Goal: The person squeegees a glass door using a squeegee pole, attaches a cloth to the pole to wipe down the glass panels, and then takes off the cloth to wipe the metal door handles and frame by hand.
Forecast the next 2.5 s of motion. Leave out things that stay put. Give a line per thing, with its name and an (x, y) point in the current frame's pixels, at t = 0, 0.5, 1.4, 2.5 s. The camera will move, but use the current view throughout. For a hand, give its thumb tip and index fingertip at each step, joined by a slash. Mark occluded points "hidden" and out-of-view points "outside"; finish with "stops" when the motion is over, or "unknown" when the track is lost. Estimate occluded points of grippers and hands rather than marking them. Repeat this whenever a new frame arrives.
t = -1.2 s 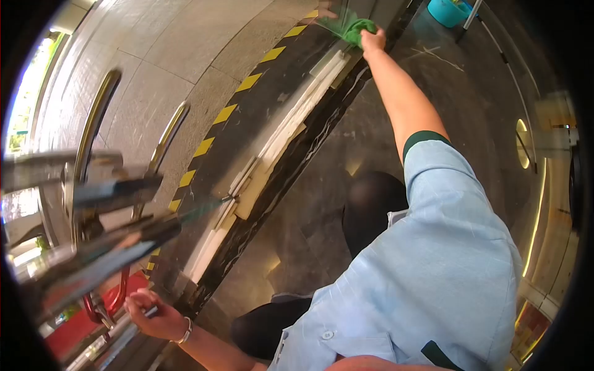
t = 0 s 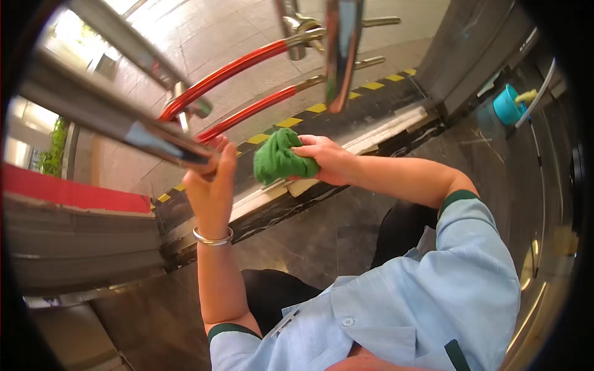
green cleaning cloth: (281, 158) (235, 165) hidden hidden
left hand: (226, 149)/(223, 151) (156, 110)/(156, 109) (151, 151)/(148, 132) unknown
right hand: (293, 147)/(282, 146) (226, 168)/(214, 137) unknown

